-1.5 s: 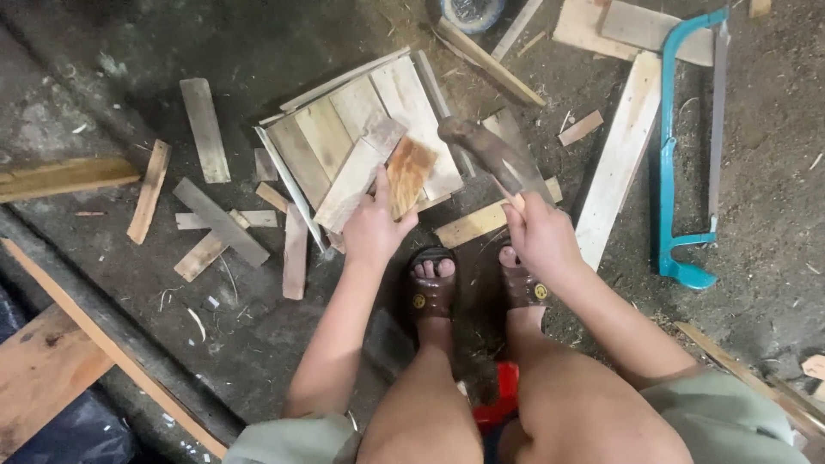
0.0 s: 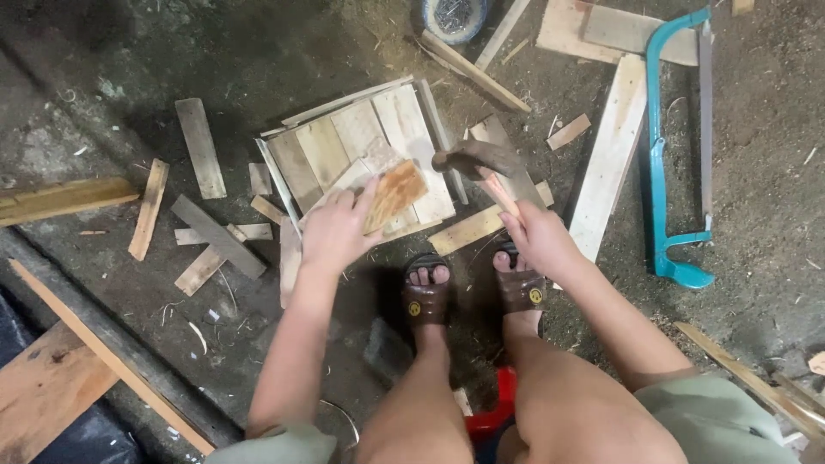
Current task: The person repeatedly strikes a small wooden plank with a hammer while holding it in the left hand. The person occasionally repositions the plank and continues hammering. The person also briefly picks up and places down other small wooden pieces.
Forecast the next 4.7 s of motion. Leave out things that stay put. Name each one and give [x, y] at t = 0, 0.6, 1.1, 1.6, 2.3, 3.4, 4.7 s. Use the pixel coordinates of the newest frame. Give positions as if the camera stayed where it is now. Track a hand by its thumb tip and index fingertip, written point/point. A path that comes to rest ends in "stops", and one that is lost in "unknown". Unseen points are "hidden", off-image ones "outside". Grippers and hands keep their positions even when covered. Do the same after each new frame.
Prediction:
claw hammer: [498, 188] [479, 188] [485, 184] [502, 203] [477, 205] [500, 199] [487, 208]
small orange-brown wooden plank: [391, 198] [404, 220] [408, 226] [411, 221] [416, 223] [412, 221] [413, 234]
pale flat wooden slat: [356, 182] [359, 200] stops
left hand: [380, 227]/[374, 178] [421, 248]/[385, 205] [410, 252]/[391, 204] [406, 246]/[397, 198] [408, 249]/[400, 206] [410, 248]/[397, 205] [415, 259]/[394, 220]

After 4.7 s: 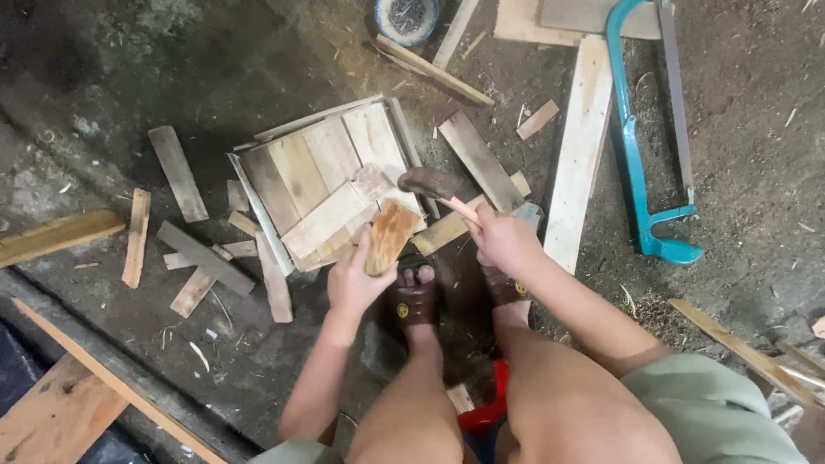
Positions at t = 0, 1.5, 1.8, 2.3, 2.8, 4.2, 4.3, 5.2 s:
claw hammer: [459, 206] [464, 191] [474, 207] [462, 223] [478, 236] [451, 210] [443, 211] [439, 206]
small orange-brown wooden plank: [389, 238] [381, 237] [381, 234] [386, 236] [380, 244] [369, 218] [370, 217] [375, 221]
left hand: [395, 263]/[368, 227] [398, 268]/[360, 230] [397, 259]/[358, 224] [401, 263]/[362, 227] [404, 267]/[358, 236] [391, 243]/[339, 206] [390, 243]/[340, 206] [394, 246]/[347, 209]
right hand: [470, 224]/[485, 222] [473, 218]/[484, 220] [480, 235]/[494, 240] [473, 244]/[490, 244] [478, 260]/[471, 246] [459, 235]/[481, 237] [451, 234]/[476, 235] [451, 229]/[471, 226]

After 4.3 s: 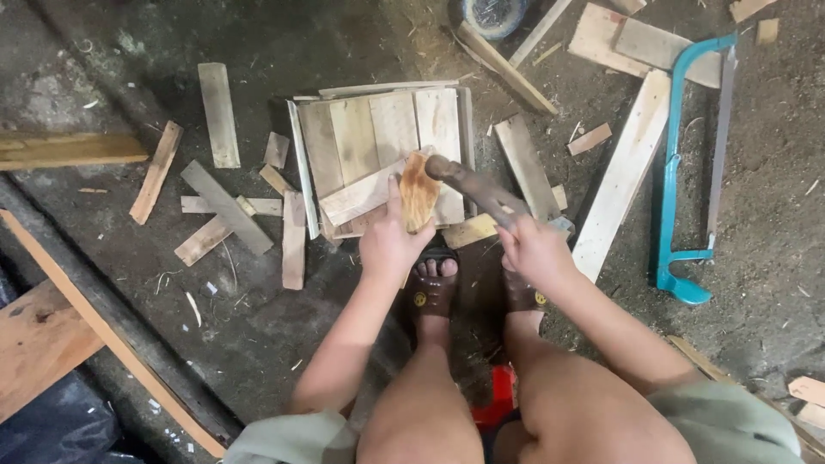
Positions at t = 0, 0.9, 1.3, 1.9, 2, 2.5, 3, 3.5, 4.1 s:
claw hammer: [492, 204] [489, 198] [504, 187] [505, 184] [507, 184] [502, 201] [510, 203] [533, 189] [522, 201]
small orange-brown wooden plank: [418, 195] [421, 200] [418, 201] [427, 215] [427, 215] [427, 207] [426, 206] [419, 210] [385, 233]
left hand: [433, 225]/[390, 178] [435, 230]/[395, 183] [438, 233]/[393, 182] [444, 243]/[402, 184] [445, 243]/[399, 185] [433, 240]/[400, 211] [431, 238]/[399, 214] [427, 248]/[405, 219] [395, 230]/[397, 231]
right hand: [497, 227]/[520, 233] [497, 223]/[516, 224] [509, 221]/[524, 223] [509, 217]/[517, 216] [509, 214]/[522, 222] [500, 224]/[523, 232] [502, 228]/[524, 232] [525, 221]/[538, 230] [515, 232]/[526, 240]

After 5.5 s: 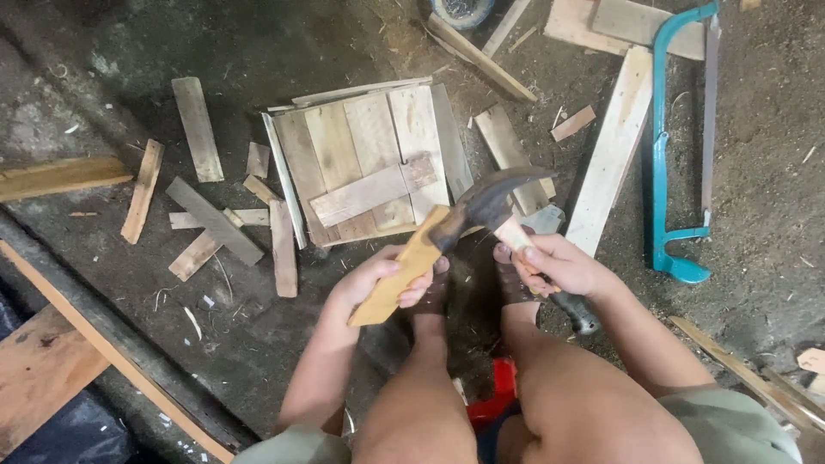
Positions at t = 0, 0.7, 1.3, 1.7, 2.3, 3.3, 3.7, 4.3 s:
claw hammer: [516, 238] [516, 212] [511, 212] [503, 201] [498, 207] [516, 199] [499, 200] [502, 185]
small orange-brown wooden plank: [402, 266] [388, 202] [380, 199] [382, 199] [382, 200] [389, 192] stops
left hand: [396, 268]/[435, 265] [385, 205]/[357, 209] [400, 217]/[373, 174] [404, 216]/[376, 173] [404, 216]/[378, 174] [411, 205]/[375, 172] [417, 198]/[370, 175] [415, 196]/[369, 176]
right hand: [527, 244]/[535, 278] [521, 223]/[520, 245] [515, 218]/[512, 238] [507, 208]/[503, 231] [501, 215]/[499, 235] [518, 207]/[514, 230] [502, 201]/[500, 225] [501, 186]/[498, 207]

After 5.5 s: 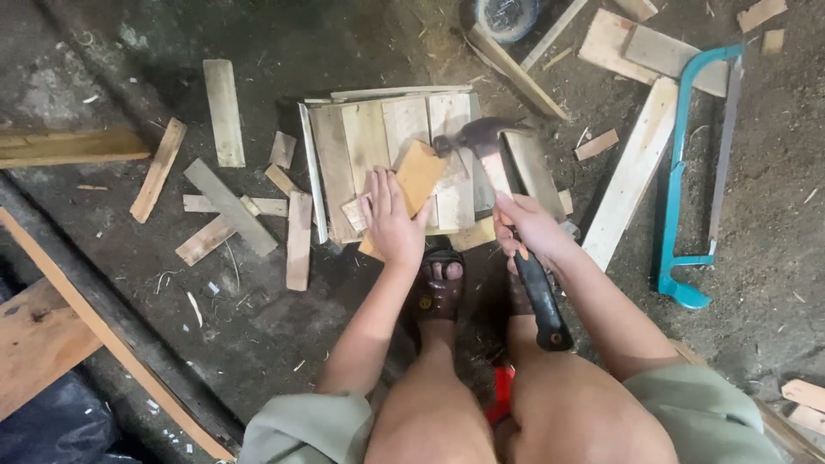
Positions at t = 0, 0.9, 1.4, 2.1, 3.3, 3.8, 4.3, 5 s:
claw hammer: [503, 191] [538, 186] [564, 184] [540, 197] [473, 171] [494, 172] stops
small orange-brown wooden plank: [409, 188] [410, 190] [411, 187] [416, 192] [451, 236] [500, 291] stops
left hand: [433, 198]/[391, 171] [429, 203]/[391, 172] [403, 200]/[394, 190] [405, 207]/[397, 195] [438, 250]/[438, 230] [470, 294]/[476, 270] [464, 298]/[478, 281] [465, 293]/[469, 285]
right hand: [499, 193]/[496, 216] [536, 186]/[528, 211] [562, 183]/[547, 207] [538, 205]/[528, 233] [489, 202]/[495, 178] [510, 271]/[506, 284] [516, 283]/[512, 296] [517, 259]/[509, 276]

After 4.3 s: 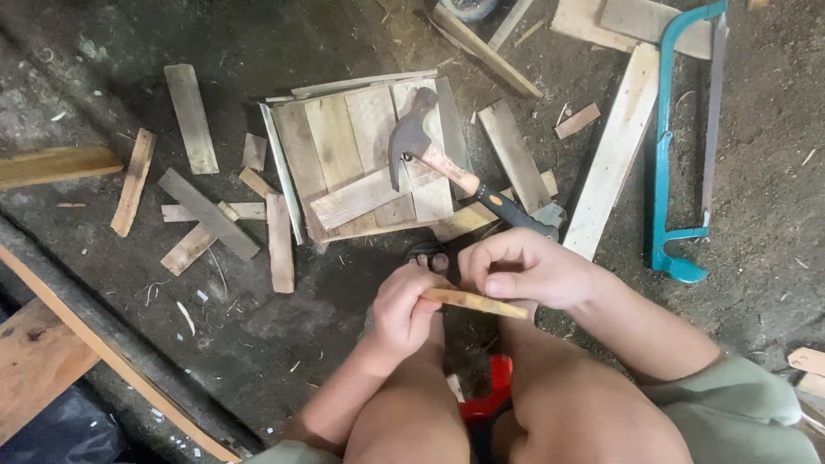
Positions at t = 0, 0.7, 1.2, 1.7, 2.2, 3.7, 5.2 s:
claw hammer: [452, 171] [452, 171] [452, 171] [460, 168] [482, 169] [488, 217] [504, 205]
small orange-brown wooden plank: [469, 303] [471, 297] [446, 244] [372, 257] [375, 222] [375, 214] [375, 214]
left hand: [434, 304]/[451, 284] [440, 296]/[446, 287] [447, 270]/[432, 231] [395, 273]/[372, 246] [355, 250]/[360, 214] [372, 211]/[373, 212] [369, 211]/[370, 212]
right hand: [483, 288]/[483, 299] [484, 261]/[480, 277] [472, 205]/[469, 222] [468, 207]/[479, 167] [491, 189]/[504, 180] [517, 237]/[521, 230] [525, 237]/[525, 234]

